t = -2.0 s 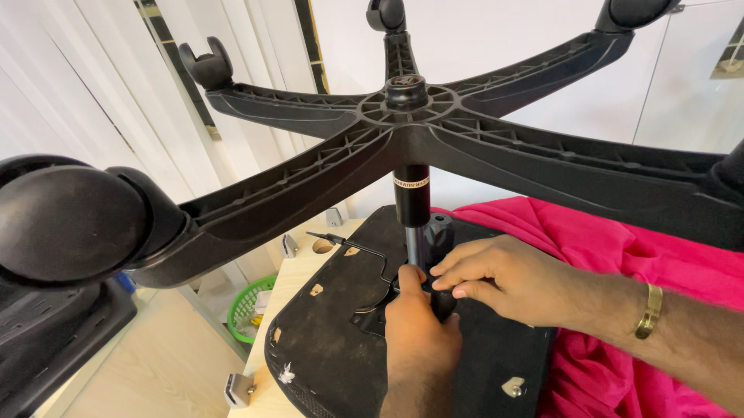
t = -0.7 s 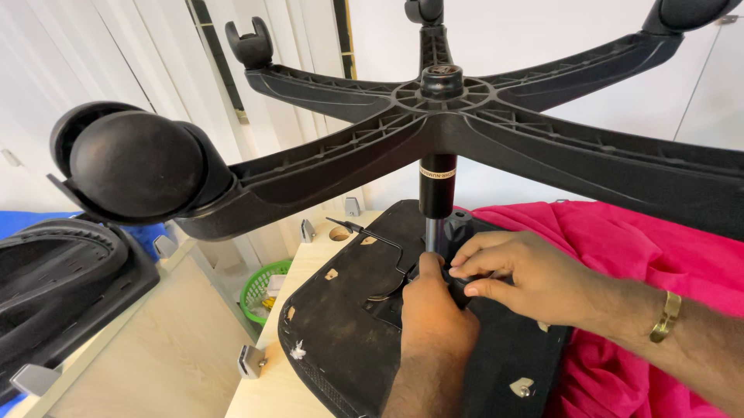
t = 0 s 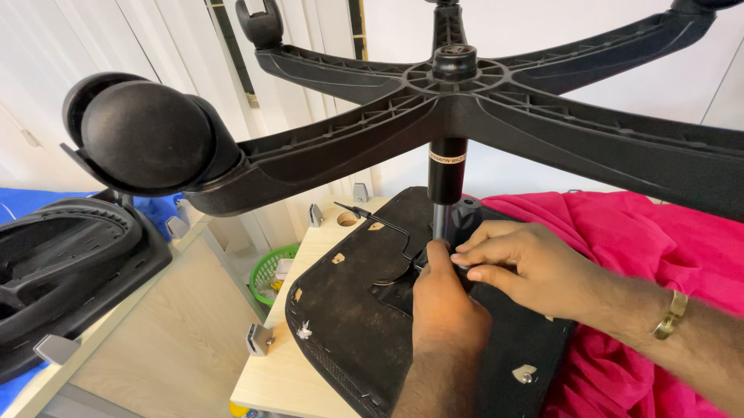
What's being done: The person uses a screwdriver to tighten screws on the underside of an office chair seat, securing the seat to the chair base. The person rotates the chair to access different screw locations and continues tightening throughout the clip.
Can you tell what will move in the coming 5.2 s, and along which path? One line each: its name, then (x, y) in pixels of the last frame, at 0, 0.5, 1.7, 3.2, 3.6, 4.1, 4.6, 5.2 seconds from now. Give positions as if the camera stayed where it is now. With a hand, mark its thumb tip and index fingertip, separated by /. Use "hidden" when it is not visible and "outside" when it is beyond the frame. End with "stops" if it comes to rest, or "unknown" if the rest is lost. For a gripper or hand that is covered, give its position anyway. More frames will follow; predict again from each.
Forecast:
black-handled screwdriver: (463, 276) (451, 277) (480, 270) (475, 277) (470, 266) (481, 262) (472, 262) (459, 260)
left hand: (472, 296)/(446, 249) (461, 292)/(436, 260) (495, 303)/(467, 260) (479, 290)/(460, 265) (480, 292)/(455, 258) (482, 292)/(462, 268) (470, 289)/(457, 271) (462, 286)/(457, 264)
right hand: (473, 276)/(452, 260) (460, 269)/(439, 256) (477, 281)/(461, 255) (490, 282)/(457, 261) (474, 275)/(455, 248) (476, 268)/(489, 249) (475, 269)/(458, 245) (468, 268)/(455, 245)

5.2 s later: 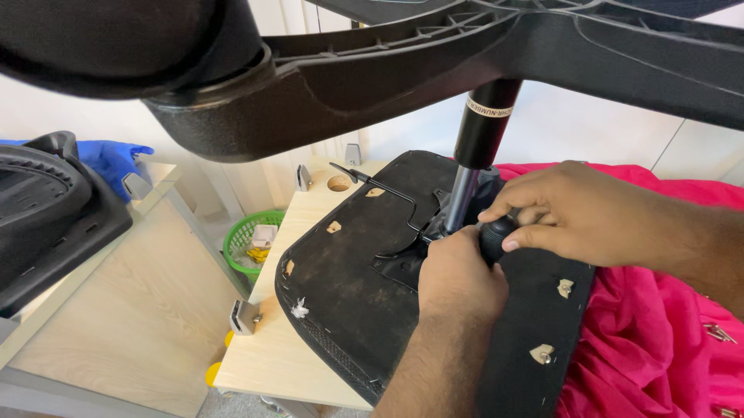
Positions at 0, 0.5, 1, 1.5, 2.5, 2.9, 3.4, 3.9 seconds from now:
black-handled screwdriver: (493, 239) (493, 240) (492, 238) (496, 241) (521, 245) (510, 242) (509, 242) (499, 240)
left hand: (499, 269)/(489, 244) (492, 279)/(489, 249) (507, 274)/(491, 243) (522, 271)/(486, 224) (531, 273)/(494, 199) (526, 267)/(488, 200) (533, 284)/(489, 207) (511, 274)/(479, 203)
right hand: (506, 249)/(486, 221) (498, 256)/(474, 230) (498, 252)/(483, 222) (505, 252)/(490, 223) (525, 259)/(512, 241) (513, 248)/(513, 234) (499, 254)/(510, 227) (508, 248)/(499, 226)

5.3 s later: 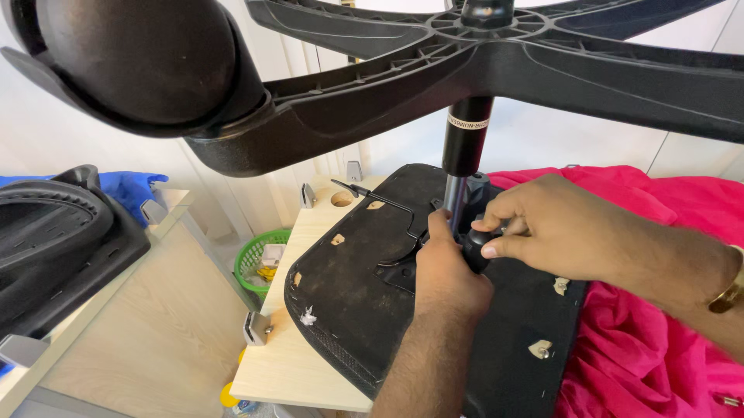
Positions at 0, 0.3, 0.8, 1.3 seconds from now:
black-handled screwdriver: (475, 248) (482, 241) (498, 239) (488, 251)
left hand: (482, 272)/(444, 210) (510, 259)/(456, 204) (520, 261)/(480, 207) (488, 282)/(467, 247)
right hand: (486, 253)/(486, 238) (492, 250)/(502, 241) (499, 245)/(498, 222) (509, 247)/(484, 226)

